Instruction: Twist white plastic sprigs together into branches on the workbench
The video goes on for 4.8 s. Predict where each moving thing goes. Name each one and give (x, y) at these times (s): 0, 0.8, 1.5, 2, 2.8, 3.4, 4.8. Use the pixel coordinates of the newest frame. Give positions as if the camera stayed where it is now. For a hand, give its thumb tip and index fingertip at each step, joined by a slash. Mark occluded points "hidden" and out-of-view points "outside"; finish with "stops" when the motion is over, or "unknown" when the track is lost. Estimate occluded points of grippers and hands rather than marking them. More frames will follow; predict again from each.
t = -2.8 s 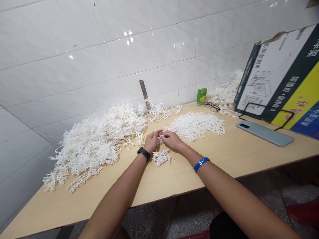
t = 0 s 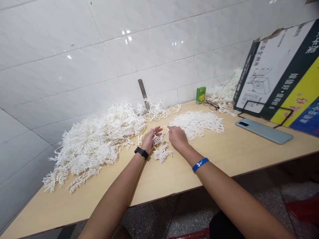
left hand: (153, 127)/(159, 128) (154, 128)/(160, 127) (148, 129)/(153, 131) (148, 127)/(155, 127) (156, 128)/(161, 128) (154, 127)/(161, 130) (151, 127)/(156, 132)
right hand: (169, 130)/(166, 128) (158, 137)/(157, 139) (159, 138)/(161, 141) (172, 129)/(168, 128) (159, 137)/(158, 139) (159, 137)/(156, 135) (165, 128)/(163, 130)

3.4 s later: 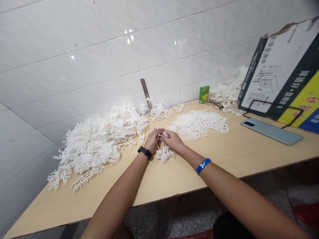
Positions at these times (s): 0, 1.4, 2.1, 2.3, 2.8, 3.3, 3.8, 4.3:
white plastic sprig branch: (160, 137) (159, 136) (158, 136) (160, 137) (164, 134) (159, 138) (158, 138) (152, 137)
left hand: (157, 127)/(164, 130) (154, 126)/(158, 132) (154, 128)/(159, 133) (157, 128)/(162, 130) (165, 132)/(166, 127) (160, 131)/(165, 133) (159, 131)/(164, 135) (155, 130)/(160, 134)
right hand: (162, 137)/(159, 135) (168, 128)/(165, 130) (159, 138)/(157, 138) (162, 133)/(160, 134) (165, 129)/(165, 132) (161, 141)/(165, 144) (161, 141)/(165, 144) (160, 144)/(166, 147)

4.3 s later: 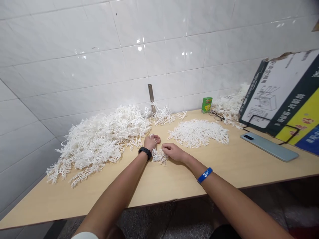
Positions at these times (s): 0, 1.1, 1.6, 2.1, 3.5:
white plastic sprig branch: (154, 140) (157, 141) (158, 140) (159, 140) (160, 142)
right hand: (162, 148)/(167, 151) (167, 138)/(167, 141) (175, 132)/(173, 138) (182, 130)/(180, 128) (165, 140)/(168, 146)

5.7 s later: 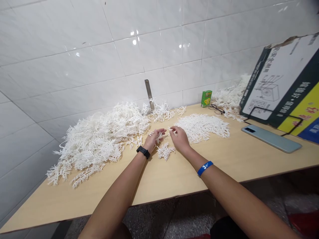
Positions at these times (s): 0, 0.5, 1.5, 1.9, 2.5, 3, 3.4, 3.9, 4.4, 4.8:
left hand: (157, 129)/(163, 130) (159, 130)/(166, 131) (156, 128)/(165, 129) (167, 135)/(169, 133) (160, 132)/(162, 138) (159, 130)/(165, 133) (160, 130)/(166, 131) (156, 129)/(160, 134) (155, 128)/(162, 130) (156, 127)/(166, 126)
right hand: (170, 132)/(169, 131) (164, 140)/(165, 145) (162, 138)/(161, 138) (167, 135)/(166, 138) (166, 141)/(167, 143) (168, 133)/(166, 133) (163, 138)/(163, 139) (166, 138)/(169, 142) (172, 132)/(168, 130) (162, 136)/(162, 137)

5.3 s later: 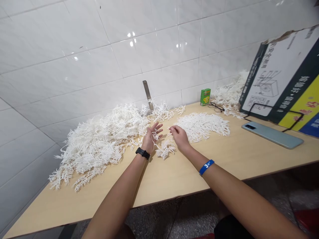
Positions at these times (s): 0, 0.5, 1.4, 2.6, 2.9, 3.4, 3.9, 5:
white plastic sprig branch: (156, 136) (154, 138) (154, 138) (163, 138) (164, 138) (162, 138) (163, 138) (158, 138)
left hand: (148, 125)/(159, 123) (148, 127)/(158, 130) (148, 127)/(158, 130) (163, 133)/(167, 127) (163, 133)/(165, 126) (162, 131)/(167, 129) (163, 132)/(168, 132) (157, 128)/(165, 128)

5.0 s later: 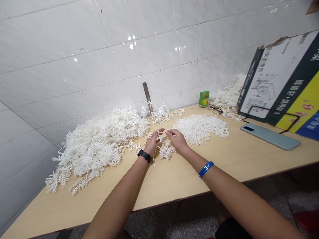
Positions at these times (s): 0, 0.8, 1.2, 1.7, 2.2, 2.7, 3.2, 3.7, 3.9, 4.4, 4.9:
left hand: (157, 130)/(164, 130) (161, 133)/(163, 138) (162, 134)/(163, 139) (153, 132)/(157, 134) (156, 130)/(164, 131) (165, 135)/(168, 133) (159, 133)/(164, 134) (157, 131)/(163, 131) (161, 132)/(166, 131) (150, 129)/(155, 134) (151, 129)/(159, 131)
right hand: (167, 133)/(165, 134) (162, 143)/(166, 145) (163, 144)/(166, 145) (164, 143)/(164, 146) (170, 132)/(167, 133) (163, 137)/(163, 139) (163, 141)/(166, 143) (171, 133)/(168, 132) (162, 136)/(161, 140) (162, 140)/(164, 146) (167, 134)/(165, 134)

